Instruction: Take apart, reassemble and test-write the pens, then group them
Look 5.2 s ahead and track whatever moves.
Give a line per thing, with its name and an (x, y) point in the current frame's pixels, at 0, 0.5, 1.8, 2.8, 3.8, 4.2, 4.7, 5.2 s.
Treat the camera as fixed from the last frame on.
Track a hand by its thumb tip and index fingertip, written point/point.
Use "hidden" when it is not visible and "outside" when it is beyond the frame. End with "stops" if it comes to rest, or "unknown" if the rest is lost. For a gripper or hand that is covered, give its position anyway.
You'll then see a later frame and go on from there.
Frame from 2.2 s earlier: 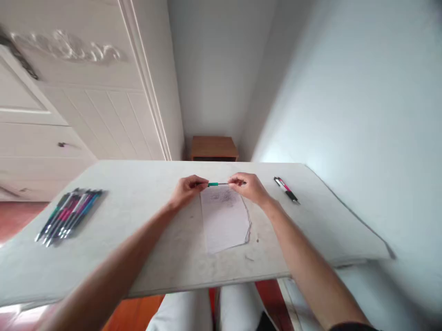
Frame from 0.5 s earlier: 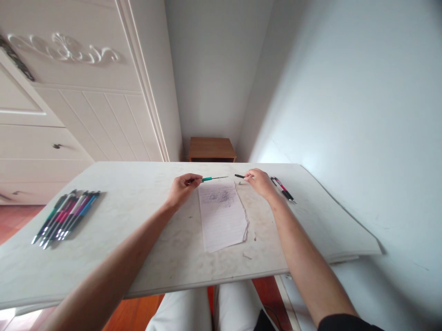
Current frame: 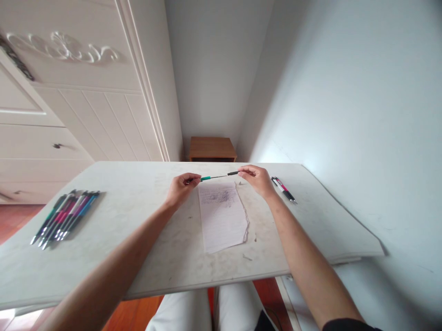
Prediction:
black pen grip section: (233, 173) (233, 174) (221, 180) (219, 180) (223, 177) stops
left hand: (202, 179)/(201, 178) (202, 179)/(201, 178) (207, 183)/(206, 181) (209, 184)/(204, 168) (208, 183)/(204, 169) (205, 178)/(206, 178) (202, 174)/(206, 182) (204, 175)/(202, 171)
right hand: (238, 173)/(237, 171) (238, 173)/(238, 174) (227, 180)/(226, 181) (225, 180)/(223, 182) (229, 177)/(228, 180) stops

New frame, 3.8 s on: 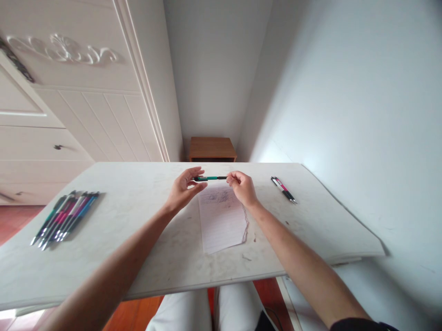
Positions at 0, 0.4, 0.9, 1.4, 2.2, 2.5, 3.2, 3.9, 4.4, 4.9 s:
left hand: (207, 183)/(203, 169) (204, 178)/(205, 178) (201, 175)/(205, 183) (203, 176)/(202, 172) (207, 180)/(206, 182) (205, 179)/(202, 171) (202, 174)/(204, 177) (202, 176)/(205, 189) (203, 177)/(204, 173) (206, 180)/(205, 181)

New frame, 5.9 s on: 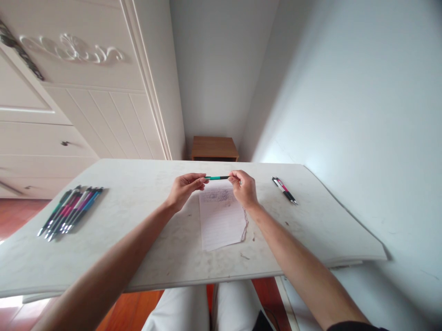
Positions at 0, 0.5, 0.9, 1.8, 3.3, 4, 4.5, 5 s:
silver pen tip cone: hidden hidden (242, 178) (230, 177) stops
right hand: (231, 177)/(228, 178) (227, 174)/(226, 172) (241, 175)/(241, 175) (229, 178)/(229, 175) (229, 176)/(229, 180) stops

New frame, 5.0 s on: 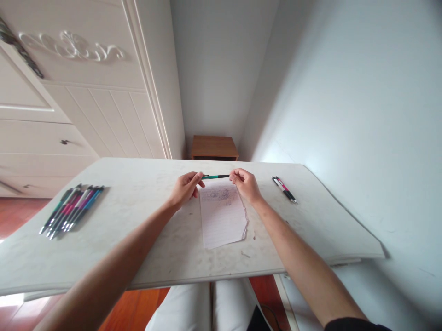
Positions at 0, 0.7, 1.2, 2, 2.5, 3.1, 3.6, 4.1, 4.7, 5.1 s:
left hand: (204, 172)/(205, 182) (206, 175)/(209, 182) (209, 179)/(207, 172) (206, 180)/(208, 177) (205, 176)/(205, 173) (200, 169)/(202, 171) (192, 164)/(202, 167) (190, 163)/(204, 168) (196, 167)/(204, 169) (194, 165)/(202, 169)
right hand: (231, 175)/(230, 178) (232, 173)/(232, 177) (232, 173)/(232, 178) (230, 175)/(230, 180) (225, 176)/(230, 175) (223, 180)/(228, 177) (217, 186)/(223, 183) (216, 187)/(222, 185) (216, 185)/(220, 186) (215, 187)/(217, 187)

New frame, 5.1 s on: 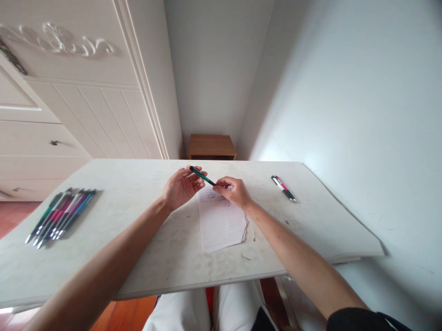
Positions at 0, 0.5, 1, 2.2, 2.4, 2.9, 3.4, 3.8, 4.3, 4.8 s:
green ballpoint pen: (203, 177) (202, 176) (201, 175) (204, 186) (202, 187) (203, 183) (202, 181) (203, 181) stops
right hand: (213, 188)/(215, 188) (212, 186)/(214, 187) (223, 175)/(214, 187) (219, 182)/(217, 191) (220, 184)/(216, 193) (220, 183)/(217, 192) (220, 181)/(217, 191) (222, 175)/(219, 187) (224, 174)/(221, 185) (210, 190)/(212, 191)

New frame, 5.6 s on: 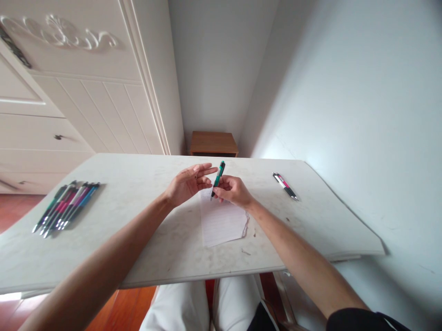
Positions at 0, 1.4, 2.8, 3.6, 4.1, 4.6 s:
green ballpoint pen: (218, 179) (216, 188) stops
left hand: (201, 169)/(210, 167) (206, 183)/(207, 183) stops
right hand: (212, 190)/(214, 188) (210, 196)/(208, 197) (210, 197)/(209, 197) (213, 194)/(212, 194) stops

